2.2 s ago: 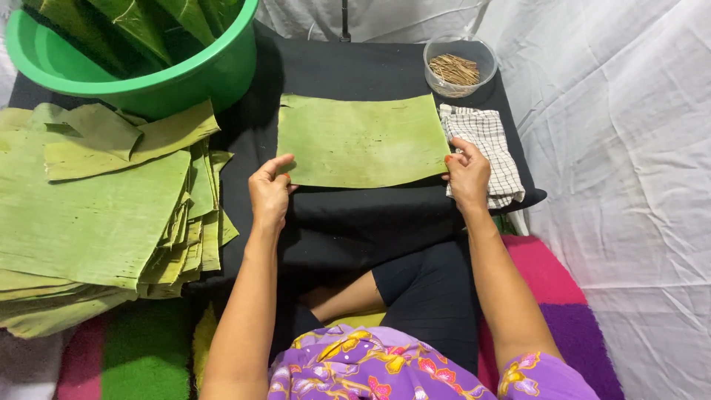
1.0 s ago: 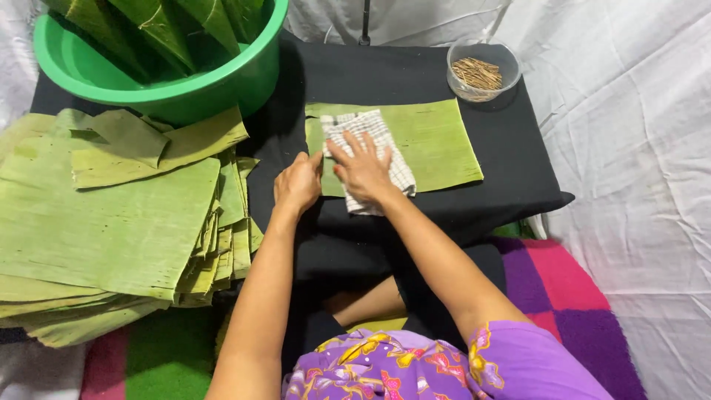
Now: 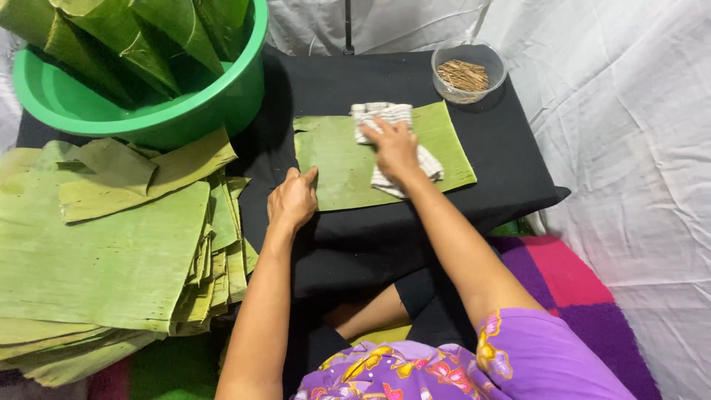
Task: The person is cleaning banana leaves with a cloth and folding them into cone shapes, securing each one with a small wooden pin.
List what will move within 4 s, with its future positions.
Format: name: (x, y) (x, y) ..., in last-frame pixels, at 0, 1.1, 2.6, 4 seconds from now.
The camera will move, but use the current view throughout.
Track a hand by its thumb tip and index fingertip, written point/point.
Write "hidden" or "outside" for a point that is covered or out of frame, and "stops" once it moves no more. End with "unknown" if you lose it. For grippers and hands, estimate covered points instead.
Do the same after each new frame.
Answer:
white checkered cloth: (394, 149) (468, 168) (466, 174) (411, 146)
right hand: (383, 145)/(360, 129) (455, 159)/(439, 143) (444, 163)/(433, 162) (387, 130)/(380, 129)

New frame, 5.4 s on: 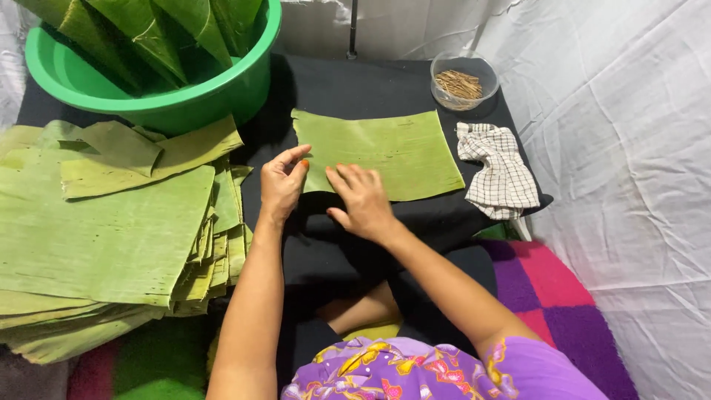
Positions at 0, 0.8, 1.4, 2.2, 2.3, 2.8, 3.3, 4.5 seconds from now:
rectangular banana leaf piece: (375, 154) (382, 125) (380, 173) (381, 176) (381, 174) (408, 163) (400, 165) (380, 171)
white checkered cloth: (498, 169) (498, 169) (495, 161) (435, 158) (451, 161) (376, 176) (359, 175) (410, 162)
left hand: (306, 165)/(311, 146) (303, 164)/(290, 140) (316, 183)/(309, 154) stops
right hand: (330, 212)/(325, 169) (450, 142)/(455, 134) (506, 154)/(506, 130) (428, 152)/(411, 133) (446, 143)/(433, 127) (360, 176)/(342, 154) (336, 182)/(312, 160) (397, 157)/(378, 139)

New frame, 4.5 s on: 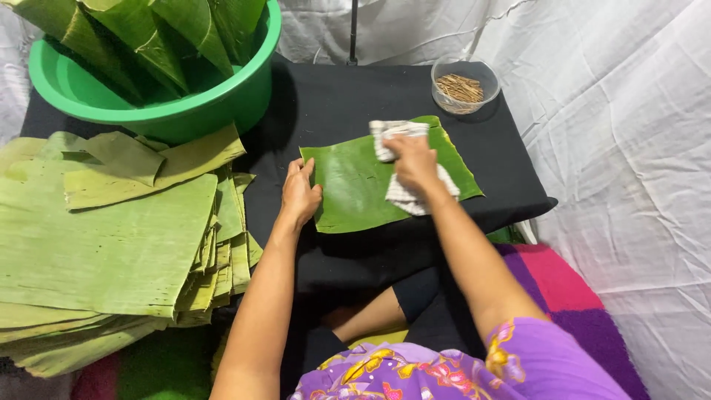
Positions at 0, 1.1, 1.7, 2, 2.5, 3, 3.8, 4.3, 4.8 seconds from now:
rectangular banana leaf piece: (383, 176) (381, 175) (386, 182) (389, 178) (386, 177) (384, 177) (367, 160) stops
white checkered cloth: (413, 166) (397, 62) (414, 114) (530, 168) (586, 182) (516, 174) (404, 225) (461, 184) (418, 162)
left hand: (320, 190)/(313, 161) (320, 191)/(317, 162) (325, 191)/(320, 165) (324, 192)/(318, 164) (322, 190)/(315, 162) (320, 187)/(313, 160) (318, 187)/(299, 147) (306, 190)/(301, 155) (303, 190)/(305, 155)
right hand: (401, 161)/(381, 143) (355, 43)/(356, 43) (375, 106)/(380, 108) (502, 142)/(500, 151) (564, 165)/(550, 147) (498, 161)/(486, 151) (371, 227)/(364, 225) (420, 163)/(413, 163) (391, 162)/(387, 142)

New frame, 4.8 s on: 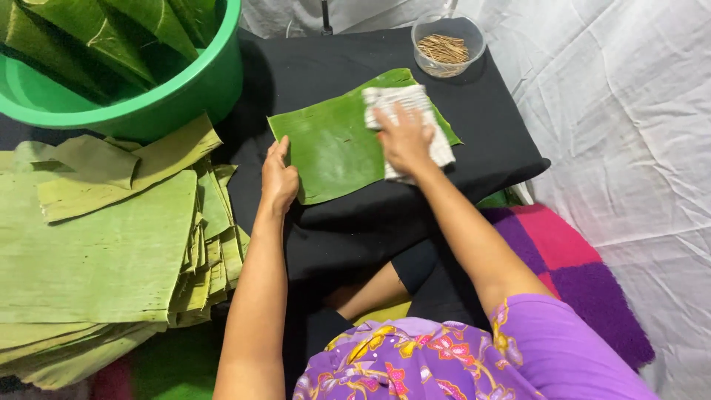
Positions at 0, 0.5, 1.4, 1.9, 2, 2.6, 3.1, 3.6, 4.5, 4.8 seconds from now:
rectangular banana leaf piece: (355, 139) (381, 121) (352, 146) (367, 131) (366, 129) (358, 136) (356, 137) (350, 118) (359, 136) (362, 133)
white checkered cloth: (408, 131) (356, 135) (382, 136) (347, 166) (351, 162) (501, 126) (508, 128) stops
left hand: (292, 173)/(289, 136) (290, 173)/(287, 135) (290, 174)/(288, 135) (290, 173)/(287, 134) (288, 173)/(286, 133) (286, 173)/(282, 131) (289, 167)/(264, 130) (281, 147)/(277, 132) (305, 165)/(309, 158) (302, 168)/(285, 129)
right hand: (380, 134)/(373, 113) (343, 144)/(319, 124) (370, 138)/(346, 120) (328, 166)/(304, 157) (344, 166)/(317, 156) (494, 111)/(472, 101) (423, 134)/(425, 118) (427, 129)/(436, 106) (434, 127)/(440, 109) (441, 124)/(439, 114)

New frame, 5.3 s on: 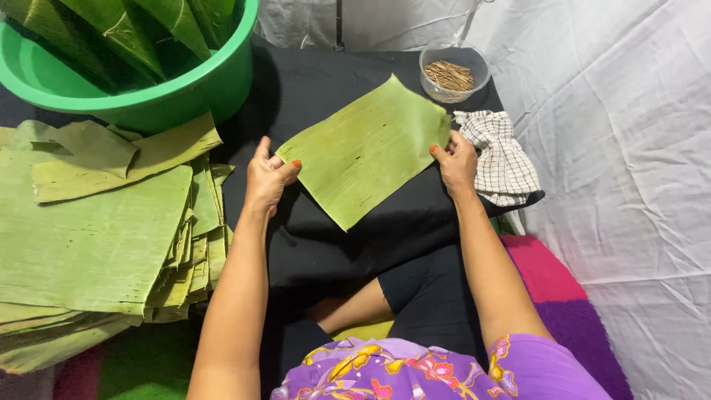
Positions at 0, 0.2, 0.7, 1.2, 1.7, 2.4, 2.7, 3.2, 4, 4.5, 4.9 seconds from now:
rectangular banana leaf piece: (363, 152) (369, 148) (379, 144) (374, 157) (376, 154) (371, 155) (369, 157) (366, 172) (361, 171) (367, 164) (380, 163)
left hand: (296, 168)/(268, 142) (299, 171)/(299, 153) (298, 174)/(300, 161) (317, 146)/(314, 145) (319, 139)/(326, 139) (311, 136)/(319, 131) (311, 138)/(319, 133) (321, 149)/(329, 138) (321, 142)/(320, 133) (319, 139)/(318, 123) (319, 147)/(321, 135)
right hand: (432, 150)/(438, 135) (434, 150)/(435, 141) (451, 144)/(457, 139) (449, 148)/(453, 143) (447, 149)/(452, 143) (465, 129)/(470, 134) (427, 126)/(444, 124) (408, 145)/(410, 133) (410, 152)/(407, 153) (423, 146)/(422, 133) (406, 154)/(407, 140)

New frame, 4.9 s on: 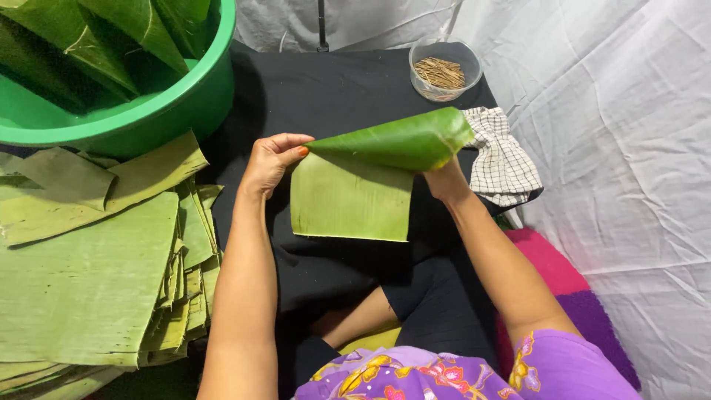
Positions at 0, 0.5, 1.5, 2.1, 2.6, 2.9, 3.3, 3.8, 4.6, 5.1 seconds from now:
rectangular banana leaf piece: (372, 164) (361, 192) (381, 173) (401, 165) (402, 158) (398, 156) (376, 94) (382, 80) (367, 99) (372, 106)
left hand: (307, 151)/(308, 138) (303, 151)/(314, 142) (308, 154)/(309, 141) (352, 188)/(371, 164) (348, 212)/(367, 175) (352, 218)/(361, 187) (330, 171)/(322, 141) (368, 162)/(352, 146) (342, 172)/(330, 132) (333, 169)/(359, 144)
right hand: (399, 155)/(399, 140) (388, 151)/(366, 173) (425, 143)/(393, 142) (422, 113)/(393, 136) (433, 99)/(415, 114) (423, 100)/(411, 93) (372, 124)/(417, 74) (400, 91)/(407, 88) (391, 105)/(388, 103) (401, 101)/(394, 90)

